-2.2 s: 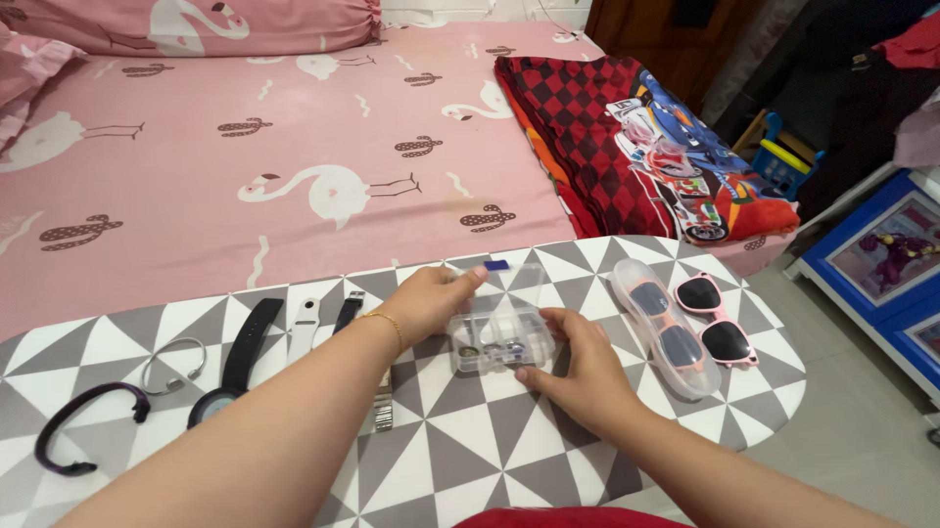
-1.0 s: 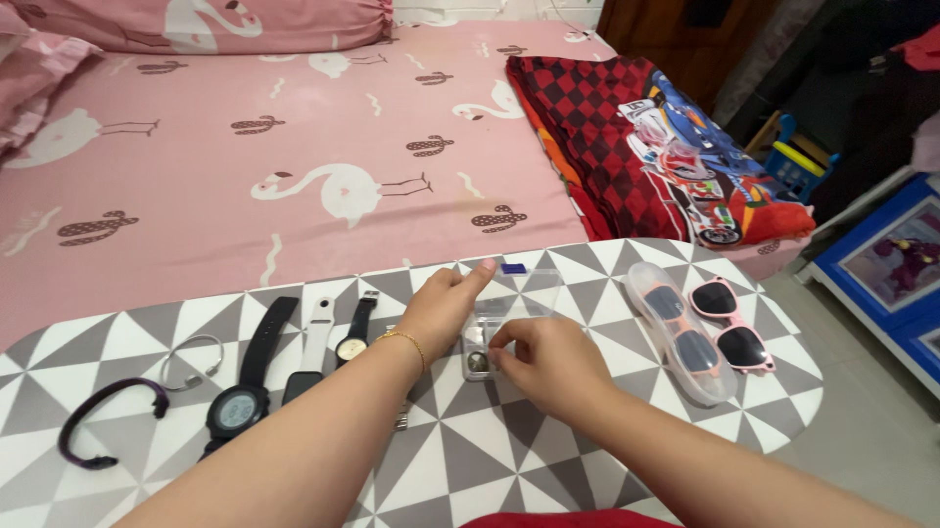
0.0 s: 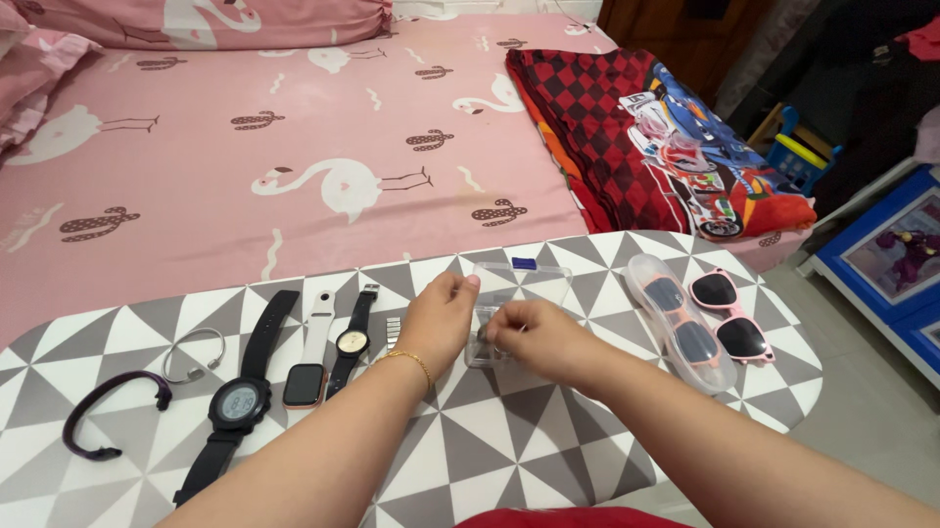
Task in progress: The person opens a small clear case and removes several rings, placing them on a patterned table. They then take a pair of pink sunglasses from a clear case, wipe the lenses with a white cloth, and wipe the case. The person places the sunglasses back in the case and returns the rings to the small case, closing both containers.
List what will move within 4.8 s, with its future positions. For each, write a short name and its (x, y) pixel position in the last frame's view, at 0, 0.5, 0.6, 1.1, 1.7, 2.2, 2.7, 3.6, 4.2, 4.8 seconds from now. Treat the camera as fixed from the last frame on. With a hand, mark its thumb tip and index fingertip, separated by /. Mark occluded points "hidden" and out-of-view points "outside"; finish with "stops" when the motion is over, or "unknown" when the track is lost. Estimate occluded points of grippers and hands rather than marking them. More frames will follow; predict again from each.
small clear compartment case with blue latch: (502, 304) (527, 341) stops
dark bronze signet ring: (485, 334) (540, 299) (542, 300) (538, 296) (550, 297) (526, 306) (523, 311) (449, 343) (446, 353) (468, 345)
silver ring with white stone: (505, 351) (505, 351) (505, 351) (505, 351) (505, 351) (505, 351) (505, 351) (505, 351) (514, 334) (525, 317)
left hand: (474, 278)/(469, 289) (512, 361)/(523, 329) (513, 369)/(521, 339) (528, 383)/(536, 352) (536, 388)/(539, 355) (544, 398)/(542, 380) (545, 399)/(549, 389) (478, 399)/(492, 341) (478, 403)/(488, 333) (497, 400)/(523, 353)
right hand: (489, 335)/(487, 346) (554, 294)/(535, 303) (561, 294)/(538, 300) (557, 292)/(549, 296) (567, 302)/(537, 298) (546, 313)/(539, 310) (543, 320)/(521, 308) (528, 340)/(532, 338) (507, 367)/(512, 353) (539, 311)/(543, 317)

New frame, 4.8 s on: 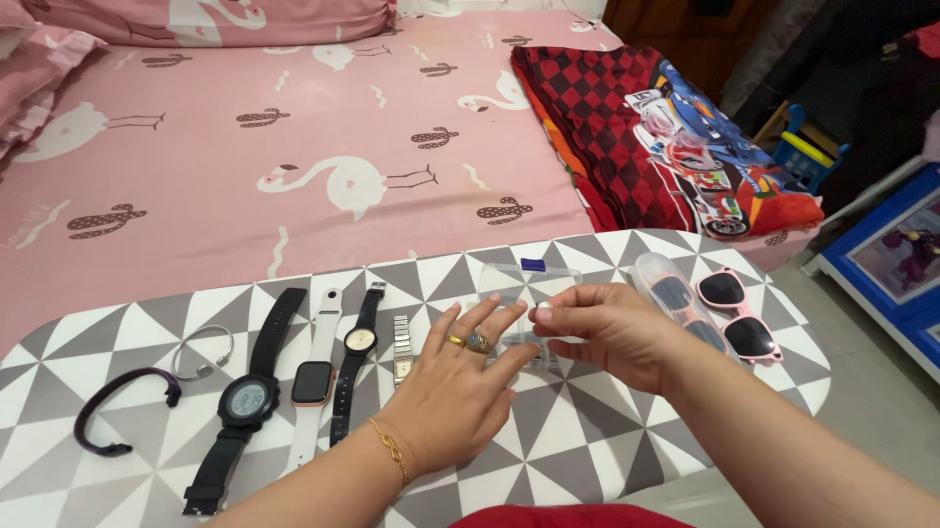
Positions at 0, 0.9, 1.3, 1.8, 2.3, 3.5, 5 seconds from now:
dark bronze signet ring: (477, 342) (490, 320) (459, 334) (463, 348) (460, 346) (522, 344) (457, 347)
silver ring with white stone: (533, 314) (521, 345) (489, 355) (489, 368) (489, 365) (546, 381) (483, 359)
silver ring with blue stone: (532, 349) (532, 349) (532, 349) hidden hidden (558, 287) (433, 347)
left hand: (505, 396)/(531, 350) (521, 394)/(556, 314) (490, 392)/(513, 321) (493, 402)/(507, 337) (490, 397)/(509, 335) (545, 413)/(569, 374) (514, 386)/(497, 302)
right hand: (547, 308)/(551, 314) (516, 353)/(522, 318) (555, 319)/(562, 327) (548, 352)/(543, 357) (537, 381)/(543, 368) (573, 285)/(559, 293) (541, 342)/(545, 310)

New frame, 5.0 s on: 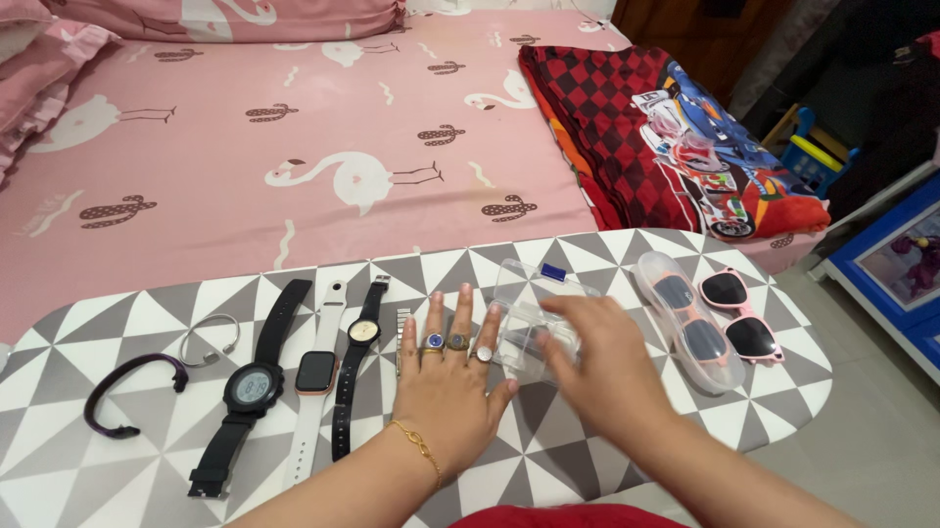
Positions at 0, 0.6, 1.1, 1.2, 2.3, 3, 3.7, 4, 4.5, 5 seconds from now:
dark bronze signet ring: (458, 342) (467, 329) (472, 313) (474, 315) (470, 339) (470, 352) (470, 351) (493, 348) (515, 361) (518, 342)
silver ring with white stone: (483, 353) (496, 344) (509, 345) (512, 348) (552, 335) (533, 355) (533, 362) hidden hidden hidden
silver ring with blue stone: (435, 342) (443, 328) (452, 307) (457, 309) (449, 332) (448, 345) (448, 345) (471, 338) (489, 360) hidden
left hand: (514, 381)/(498, 298) (513, 379)/(507, 292) (522, 415)/(561, 320) (526, 419)/(563, 323) (499, 399)/(534, 327) (490, 412)/(524, 355) (491, 410)/(517, 348) (503, 402)/(518, 381) (522, 442)/(538, 433) (555, 437)/(559, 424)
right hand: (541, 338)/(546, 306) (530, 371)/(506, 309) (530, 364)/(519, 322) (527, 369)/(512, 329) (567, 341)/(561, 328) (547, 368)/(540, 351) (547, 375)/(537, 353) (534, 335)/(522, 317) (527, 387)/(508, 362) (531, 363)/(517, 339)

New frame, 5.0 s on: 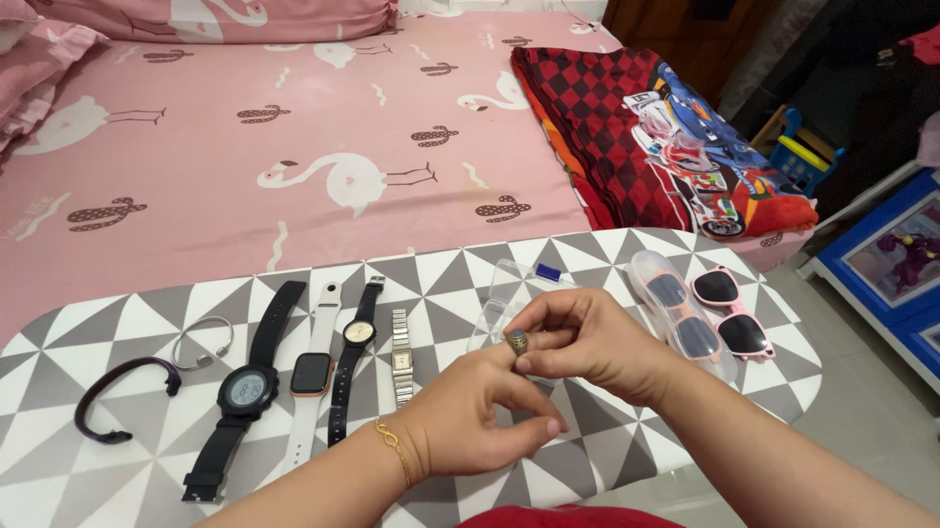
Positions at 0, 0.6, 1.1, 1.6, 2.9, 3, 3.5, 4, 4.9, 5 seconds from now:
dark bronze signet ring: (517, 340) (528, 347) (554, 335) (521, 330) hidden hidden hidden (507, 345) stops
silver ring with blue stone: hidden hidden hidden (451, 329) (490, 329) (503, 334) (515, 334) (536, 312) (480, 337) (480, 339)
left hand: (554, 434)/(558, 422) (490, 296)/(537, 330) (497, 357)/(496, 355) (475, 383)/(503, 349) (507, 405)/(522, 394) (518, 418)/(529, 411) (514, 436)/(526, 444) (464, 354)/(475, 337) (475, 350)/(471, 337) (475, 351)/(471, 338)
right hand: (529, 361)/(515, 336) (544, 363)/(532, 337) (560, 355)/(548, 329) (532, 348)/(517, 326) (525, 323)/(503, 298) (525, 338)/(502, 318) (525, 357)/(504, 333) (533, 323)/(526, 306) (487, 345)/(487, 331) (490, 338)/(485, 332)

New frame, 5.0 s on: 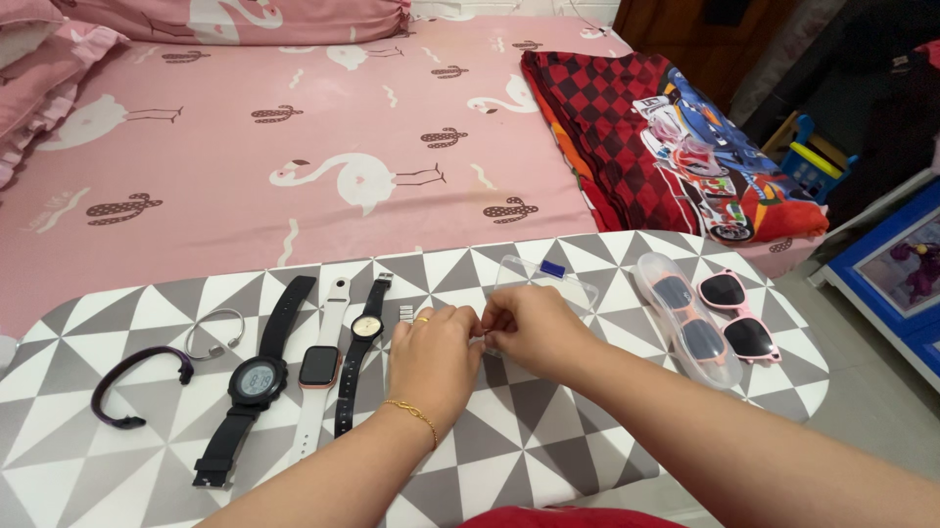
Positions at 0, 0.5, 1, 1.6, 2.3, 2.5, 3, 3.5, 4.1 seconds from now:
small clear compartment case with blue latch: (529, 293) (531, 290) (528, 331) (529, 332) (524, 331) (524, 332) (523, 341) (524, 338) (541, 319)
left hand: (477, 348)/(474, 335) (482, 344)/(478, 335) (489, 305)/(471, 250) (521, 380)/(478, 267) (507, 351)/(506, 298) (508, 355)/(505, 297) (504, 377)/(505, 296) (499, 370)/(505, 299) (505, 330)/(477, 308)
right hand: (493, 336)/(488, 330) (497, 327)/(488, 312) (554, 276)/(569, 243) (580, 308)/(570, 304) (548, 360)/(540, 346) (543, 362)/(541, 349) (525, 381)/(541, 336) (530, 375)/(542, 335) (540, 358)/(561, 315)

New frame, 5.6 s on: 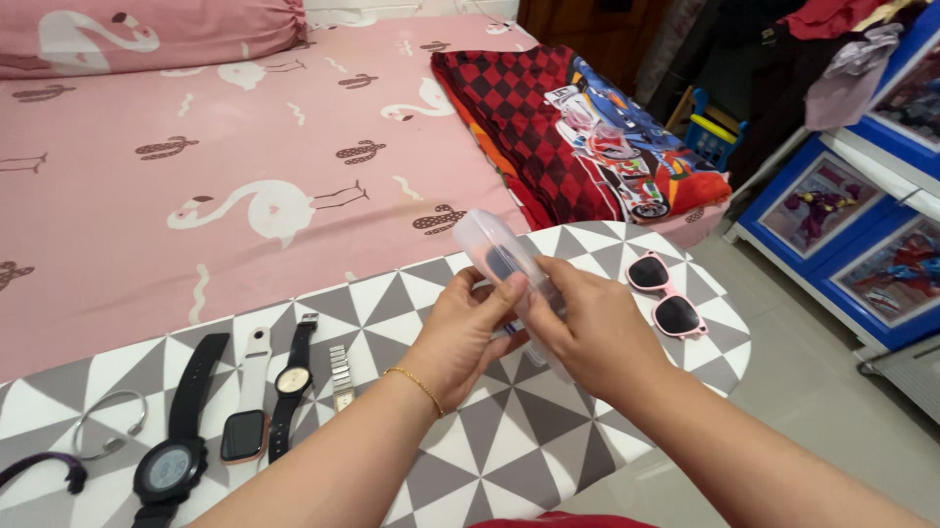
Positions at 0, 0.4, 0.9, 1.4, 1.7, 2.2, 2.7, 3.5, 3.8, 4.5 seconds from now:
translucent glasses case: (510, 279) (490, 303) (489, 306) (487, 306) (485, 303) (479, 298) (456, 343) (469, 369) stops
peach-pink sunglasses: (510, 276) (489, 293) (487, 296) (490, 303) (475, 301) (487, 305) (507, 286) (528, 286) (534, 291) (510, 283)
left hand: (516, 274)/(509, 269) (501, 288)/(479, 284) (497, 293)/(476, 285) (480, 285)/(490, 281) (448, 288)/(472, 268) (467, 284)/(468, 265) (439, 330)/(424, 337) (464, 293)/(479, 275) (448, 281)/(452, 276) (423, 285)/(464, 278)
right hand: (528, 300)/(538, 270) (498, 307)/(519, 290) (497, 312)/(520, 296) (519, 296)/(508, 271) (525, 276)/(516, 257) (488, 317)/(505, 304) (507, 283)/(505, 302) (536, 267)/(501, 283) (538, 278)/(535, 304) (545, 205)/(568, 272)

